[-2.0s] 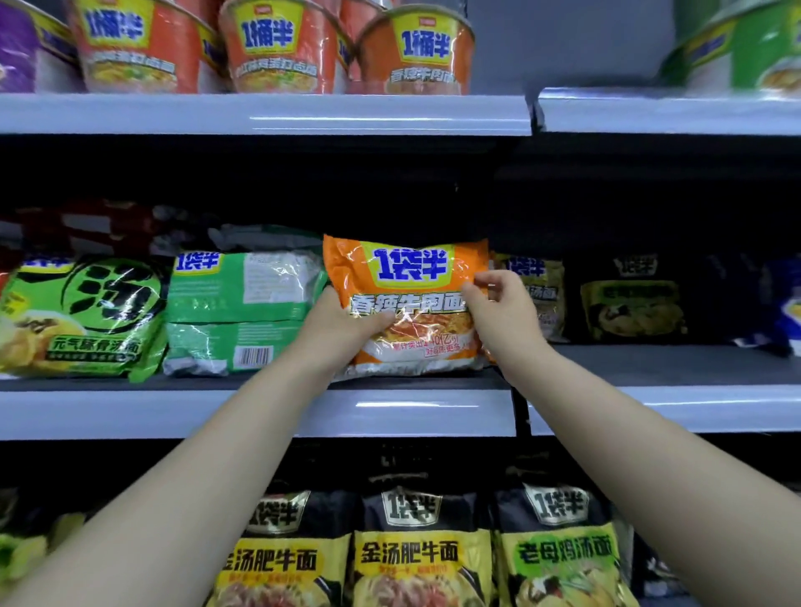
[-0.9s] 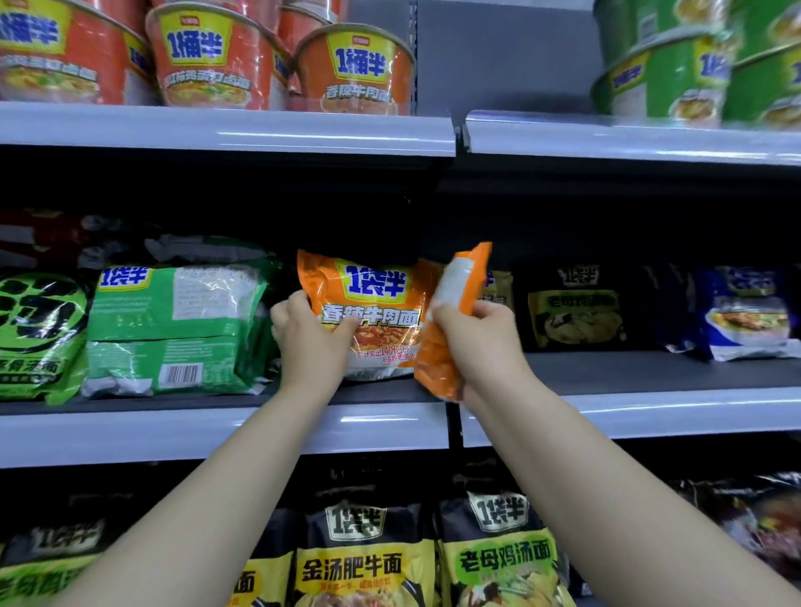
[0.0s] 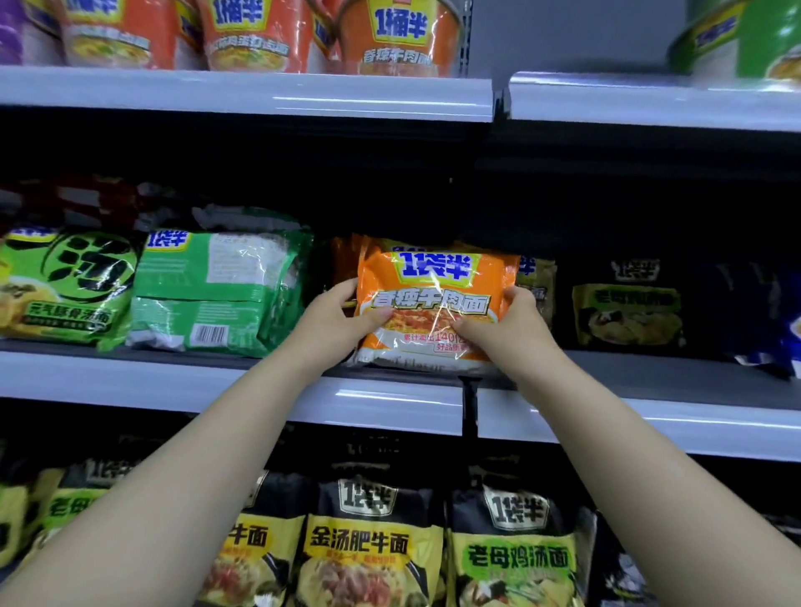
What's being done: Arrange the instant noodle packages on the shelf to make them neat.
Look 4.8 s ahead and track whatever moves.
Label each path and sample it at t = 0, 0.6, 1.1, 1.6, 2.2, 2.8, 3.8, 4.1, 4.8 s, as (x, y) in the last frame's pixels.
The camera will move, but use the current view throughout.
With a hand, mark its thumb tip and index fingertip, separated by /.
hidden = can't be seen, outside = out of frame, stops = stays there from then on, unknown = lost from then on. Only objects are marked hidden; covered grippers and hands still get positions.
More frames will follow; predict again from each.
orange instant noodle packet: (432, 307) (406, 307) (386, 299) stops
green instant noodle packet: (210, 290) (210, 290) (210, 290) (230, 288) (152, 243) (156, 274) (151, 251) (134, 254) hidden
green instant noodle packet: hidden hidden hidden hidden hidden (275, 284) (191, 270) (190, 280) (231, 290)
left hand: (390, 308)/(388, 288) (359, 299)/(361, 281) (356, 328)/(352, 288) (221, 287)/(228, 267) (125, 273)/(154, 254) (82, 284)/(71, 260) (115, 259)/(116, 262) (140, 293)/(100, 255) (171, 304)/(163, 261)
right hand: (450, 318)/(503, 281) (418, 329)/(462, 295) (383, 330)/(396, 319) (240, 298)/(277, 285) (117, 247)/(88, 236) (246, 305)/(301, 289) (82, 256)/(183, 255) (203, 285)/(227, 278) (247, 292)/(279, 270)

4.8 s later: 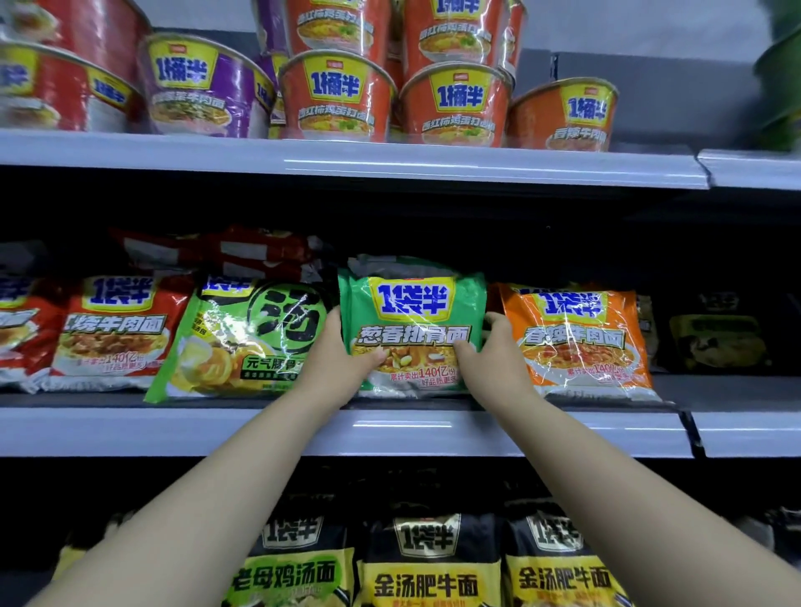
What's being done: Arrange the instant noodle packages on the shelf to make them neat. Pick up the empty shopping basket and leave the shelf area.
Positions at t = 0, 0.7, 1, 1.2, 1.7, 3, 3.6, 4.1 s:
left hand: (386, 349)/(364, 309) (350, 367)/(376, 323) (351, 376)/(380, 333) (356, 407)/(369, 353) (360, 534)/(374, 447) unknown
right hand: (457, 335)/(474, 312) (446, 368)/(438, 349) (437, 380)/(435, 350) (419, 388)/(430, 340) (395, 555)/(418, 476) unknown

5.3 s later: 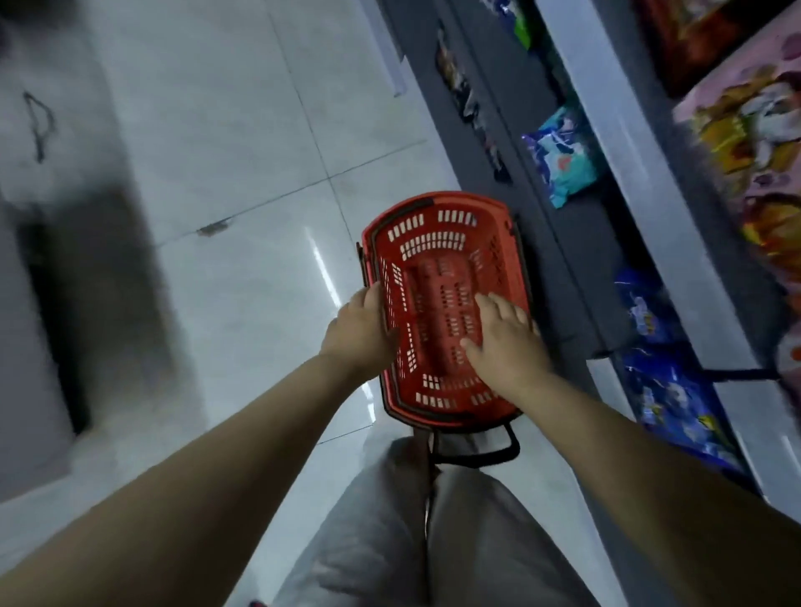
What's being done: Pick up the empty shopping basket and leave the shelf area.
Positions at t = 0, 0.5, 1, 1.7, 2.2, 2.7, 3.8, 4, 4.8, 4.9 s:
red plastic shopping basket: (444, 310) (450, 296) (367, 262) outside outside outside outside outside outside outside
left hand: (408, 321)/(383, 281) (395, 313)/(365, 305) (242, 292)/(223, 279) outside outside outside outside outside outside outside
right hand: (461, 335)/(481, 286) (505, 321)/(535, 294) (429, 221)/(454, 233) outside outside outside outside outside outside outside

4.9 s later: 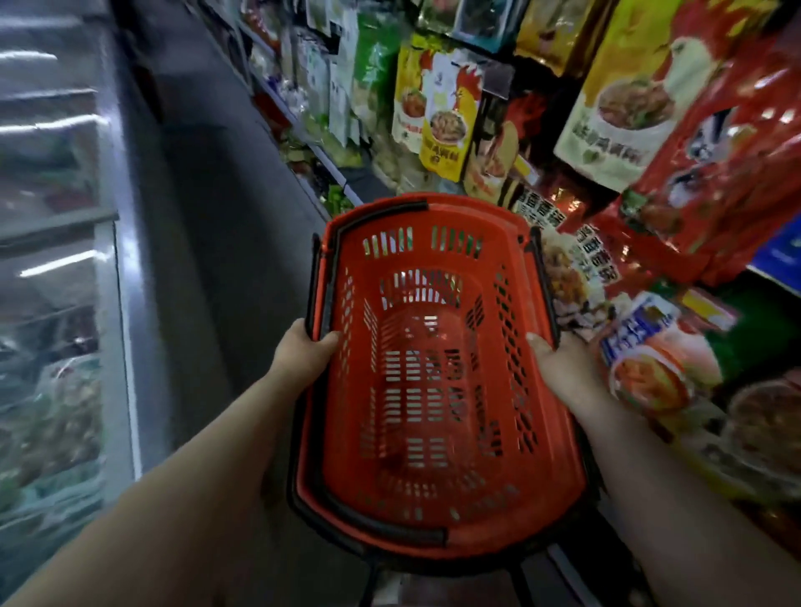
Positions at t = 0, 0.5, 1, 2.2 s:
red plastic shopping basket: (436, 382) (324, 224) (263, 132) (216, 88)
left hand: (343, 327)/(327, 322) (246, 203)/(235, 210) (200, 112)/(192, 117) (179, 73)/(171, 79)
right hand: (529, 330)/(545, 338) (375, 181)/(389, 192) (307, 98)/(324, 107) (252, 77)/(259, 84)

